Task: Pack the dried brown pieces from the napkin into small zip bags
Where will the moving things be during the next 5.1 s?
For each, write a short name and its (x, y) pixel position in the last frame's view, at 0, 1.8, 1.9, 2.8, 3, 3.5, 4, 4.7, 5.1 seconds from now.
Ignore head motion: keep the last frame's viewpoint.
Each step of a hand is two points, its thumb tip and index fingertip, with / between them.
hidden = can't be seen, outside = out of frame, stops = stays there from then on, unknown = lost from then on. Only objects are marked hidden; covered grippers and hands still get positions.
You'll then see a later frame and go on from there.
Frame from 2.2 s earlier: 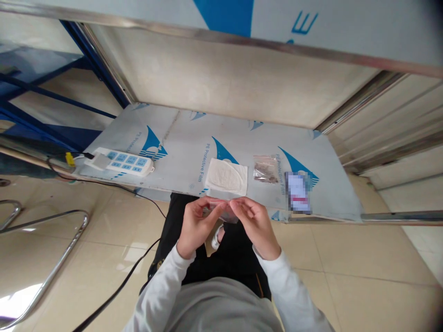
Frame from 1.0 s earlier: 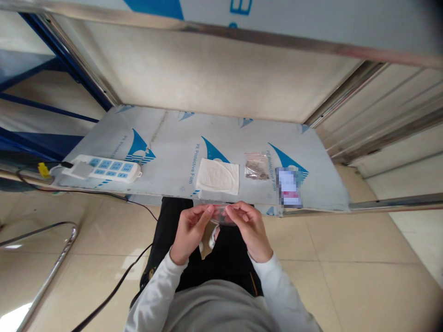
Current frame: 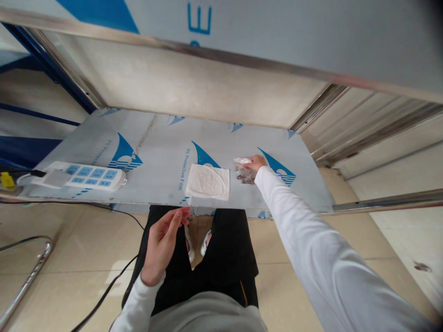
stack of small zip bags with brown pieces: (244, 172) hidden (251, 175) (255, 163) (251, 157) (214, 139) (249, 155) (238, 167) (239, 168)
left hand: (182, 212)/(188, 209) (176, 216)/(182, 213) (175, 217)/(181, 213) (176, 217)/(182, 214) (175, 218)/(182, 214) (163, 218)/(173, 214) (153, 220)/(162, 216) (154, 222)/(164, 217) (195, 201)/(199, 191)

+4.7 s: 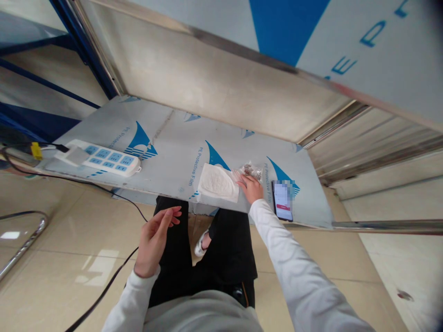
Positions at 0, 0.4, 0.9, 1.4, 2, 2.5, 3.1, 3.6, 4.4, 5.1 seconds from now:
stack of small zip bags with brown pieces: (251, 172) (251, 173) (255, 169) (215, 167) (169, 165) stops
small clear zip bag: hidden hidden hidden hidden hidden (187, 165) (207, 214) (213, 218) (216, 220) (221, 213)
left hand: (172, 212)/(178, 208) (208, 198)/(212, 189) (213, 201)/(216, 192) (181, 210)/(180, 198) (173, 215)/(171, 203) (166, 201)/(167, 197) (211, 206)/(208, 206) (213, 213)/(211, 215) (208, 214)/(206, 217) (212, 206)/(213, 205)
right hand: (238, 181)/(239, 175) (238, 182)/(238, 175) (260, 171)/(256, 171) unknown

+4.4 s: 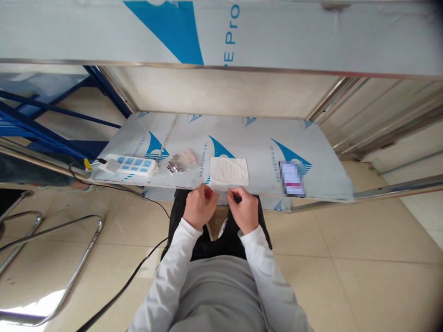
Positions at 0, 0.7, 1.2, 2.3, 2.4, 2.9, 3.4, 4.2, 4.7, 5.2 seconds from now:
small clear zip bag: (221, 197) (224, 191) (222, 179) (226, 168) (226, 166) (224, 166) (224, 165) (252, 153) (258, 156) (258, 156)
left hand: (214, 194)/(213, 196) (216, 186)/(216, 186) (214, 176)/(215, 173) (201, 182)/(201, 184) (200, 185)/(202, 187) (222, 182)/(222, 173) (225, 184)/(225, 175) (199, 176)/(197, 170) (176, 166)/(173, 165) (182, 169)/(180, 169)
right hand: (229, 192)/(228, 195) (217, 200)/(218, 178) (218, 190)/(221, 169) (232, 173)/(230, 165) (233, 173)/(229, 166) (231, 172)/(228, 166) (231, 171)/(228, 167) (249, 158)/(256, 146) (212, 160)/(209, 156) (188, 162)/(190, 161)

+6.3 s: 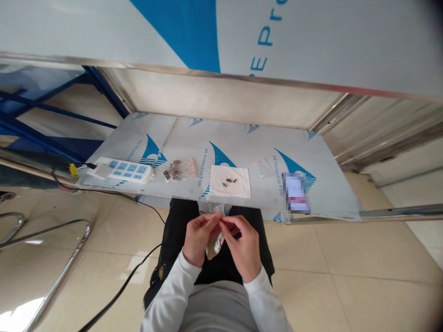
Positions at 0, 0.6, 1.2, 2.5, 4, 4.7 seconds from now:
small clear zip bag: (221, 214) (215, 213) (226, 222) (237, 180) (261, 165) (263, 168)
left hand: (224, 215)/(222, 218) (220, 213)/(220, 213) (221, 224)/(218, 229) (202, 209)/(202, 210) (172, 177)/(170, 178) (178, 174)/(173, 174)
right hand: (224, 223)/(221, 222) (225, 223)/(218, 210) (232, 217)/(228, 222) (237, 187)/(237, 177) (254, 171)/(269, 151) (233, 213)/(232, 206)

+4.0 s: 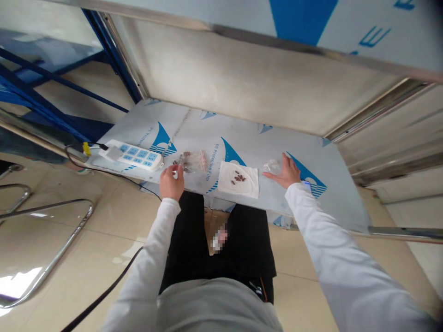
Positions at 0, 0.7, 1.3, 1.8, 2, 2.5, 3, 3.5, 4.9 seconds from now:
small clear zip bag: hidden (181, 162) (229, 197) (232, 214) (229, 216) (235, 221) (241, 231) (247, 221) (271, 164)
left hand: (182, 169)/(179, 168) (190, 166)/(184, 165) (237, 209)/(236, 210) (237, 214)/(234, 226) (237, 217)/(231, 229) (241, 223)/(233, 235) (233, 229)/(229, 243) (238, 215)/(227, 227) (193, 194)/(192, 202)
right hand: (264, 172)/(282, 154) (243, 211)/(241, 204) (237, 215)/(231, 195) (236, 226)/(231, 227) (235, 226)/(232, 237) (240, 235)/(234, 239) (251, 234)/(253, 231) (239, 227)/(240, 216) (264, 171)/(275, 152)

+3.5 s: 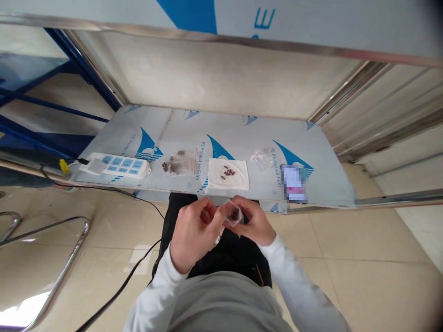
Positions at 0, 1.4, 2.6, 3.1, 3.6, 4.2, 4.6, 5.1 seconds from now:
small clear zip bag: (233, 214) (257, 154) hidden hidden hidden hidden hidden hidden
small clear zip bag: hidden hidden (225, 194) (219, 203) (213, 208) (226, 210) (233, 211) (228, 167)
left hand: (222, 209)/(213, 222) (181, 195)/(182, 204) (215, 189)/(211, 182) (227, 204)/(226, 204) (220, 208)/(219, 217) unknown
right hand: (225, 221)/(227, 209) (251, 162)/(260, 142) (237, 184)/(230, 186) (224, 215)/(221, 195) (220, 219)/(217, 218) (220, 250)/(225, 197) (224, 219)/(225, 201) (233, 172)/(229, 165)

